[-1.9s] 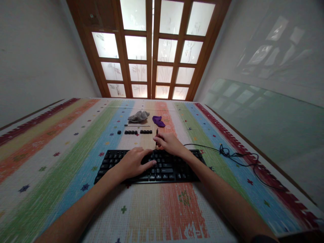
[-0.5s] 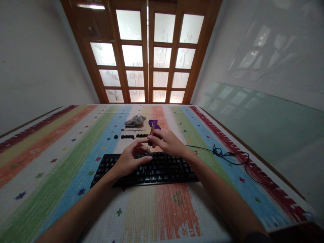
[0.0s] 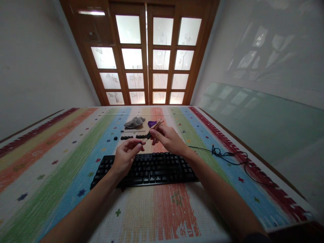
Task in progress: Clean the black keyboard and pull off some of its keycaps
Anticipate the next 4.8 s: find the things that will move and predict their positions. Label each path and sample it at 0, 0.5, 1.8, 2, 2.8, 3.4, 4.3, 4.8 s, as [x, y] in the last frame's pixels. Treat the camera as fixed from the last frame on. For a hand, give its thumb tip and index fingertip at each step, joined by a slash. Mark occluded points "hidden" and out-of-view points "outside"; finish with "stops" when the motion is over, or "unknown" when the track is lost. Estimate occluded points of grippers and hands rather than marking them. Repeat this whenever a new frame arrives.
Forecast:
keycap puller: [151, 132] [154, 129] [172, 117] [172, 117] [171, 119] [169, 119] [158, 140] [159, 142]
black keycap: [143, 143] [146, 137] hidden hidden [151, 135] stops
left hand: [142, 145]/[141, 142] [137, 135]/[135, 135] [155, 147]/[153, 147] [154, 147]/[153, 147] [151, 137]/[154, 133] [151, 137]/[155, 133] [151, 159]/[151, 158] [153, 168]/[154, 161]
right hand: [149, 131]/[151, 137] [153, 126]/[153, 131] [169, 113]/[169, 119] [169, 113]/[170, 119] [168, 115]/[169, 121] [166, 117]/[166, 123] [155, 146]/[157, 146] [153, 147]/[159, 146]

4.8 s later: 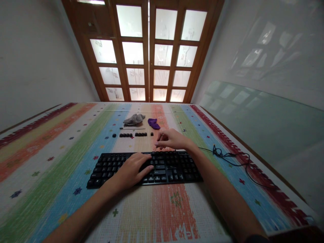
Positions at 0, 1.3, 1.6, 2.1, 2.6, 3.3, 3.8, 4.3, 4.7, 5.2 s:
right hand: [153, 146]/[159, 144] [158, 150]/[164, 143] [158, 150]/[163, 144] [153, 152]/[157, 147] [153, 147]/[155, 146] [151, 147]/[154, 146] [152, 146]/[155, 146] [151, 146]/[154, 147] [151, 142]/[154, 143] [153, 138]/[154, 141]

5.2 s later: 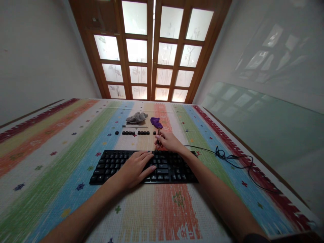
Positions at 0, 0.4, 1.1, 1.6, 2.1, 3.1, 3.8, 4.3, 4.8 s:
keycap puller: [158, 137] [159, 136] [154, 138] [158, 135] [175, 122] [180, 122] [178, 122] [178, 123] [176, 124]
black keycap: [156, 151] [156, 149] [152, 155] [149, 147] [158, 133] stops
left hand: [155, 168]/[156, 157] [155, 167]/[155, 157] [150, 158]/[152, 151] [148, 149]/[148, 144] [158, 135]/[159, 132] [159, 135]/[162, 131] [156, 133]/[160, 130] stops
right hand: [156, 137]/[157, 140] [156, 135]/[157, 137] [150, 141]/[152, 142] [155, 131]/[156, 134] [173, 116]/[173, 120] [177, 116]/[176, 119] [175, 116]/[174, 121] [175, 117]/[174, 122] [172, 123]/[171, 125]

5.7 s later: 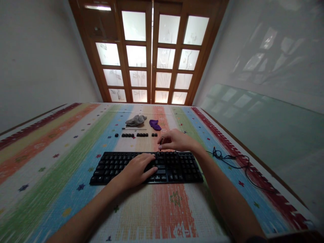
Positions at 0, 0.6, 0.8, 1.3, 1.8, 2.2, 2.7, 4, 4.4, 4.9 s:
right hand: [159, 149]/[159, 148] [161, 151]/[162, 148] [163, 152]/[164, 148] [164, 152]/[167, 148] [161, 153]/[162, 149] [157, 152]/[158, 147] [156, 147]/[158, 146] [156, 143]/[157, 145] [156, 142]/[159, 145] [156, 139]/[160, 144]

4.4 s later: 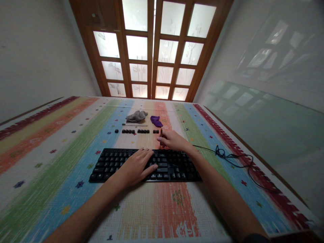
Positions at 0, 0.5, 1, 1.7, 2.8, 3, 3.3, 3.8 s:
keycap puller: [161, 137] [162, 136] [163, 134] [161, 136] [184, 121] [187, 120] [186, 120] [183, 122]
black keycap: [160, 151] [161, 150] [161, 150] [159, 154] [159, 128] stops
left hand: [157, 166]/[155, 154] [156, 166]/[156, 154] [156, 165]/[155, 154] [163, 159]/[160, 141] [158, 131]/[160, 127] [161, 132]/[164, 129] stops
right hand: [157, 139]/[160, 142] [158, 136]/[162, 141] [158, 134]/[162, 138] [157, 140]/[157, 144] [179, 123]/[179, 127] [182, 122]/[180, 126] [181, 123]/[181, 127] [177, 126]/[180, 129]

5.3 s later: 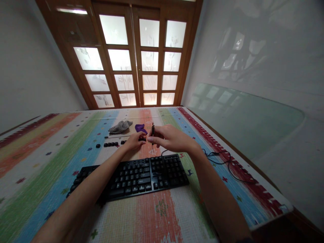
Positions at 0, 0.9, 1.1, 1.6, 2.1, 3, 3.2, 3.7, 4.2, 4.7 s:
keycap puller: [152, 134] [151, 135] [151, 135] [150, 136] [150, 136] [147, 142] [150, 144] [154, 148] [143, 151] [144, 146]
left hand: [146, 141]/[147, 139] [144, 141]/[146, 139] [145, 141]/[146, 140] [145, 142]/[146, 140] [146, 142]/[146, 139] [140, 154]/[143, 154] [139, 159]/[143, 162] stops
right hand: [147, 140]/[150, 141] [145, 140]/[149, 143] [145, 141]/[149, 143] [144, 143]/[149, 144] [144, 143]/[149, 145] [142, 150]/[146, 149] [145, 151]/[148, 150] [149, 151]/[152, 152] [141, 155]/[142, 156] [141, 156]/[146, 155]

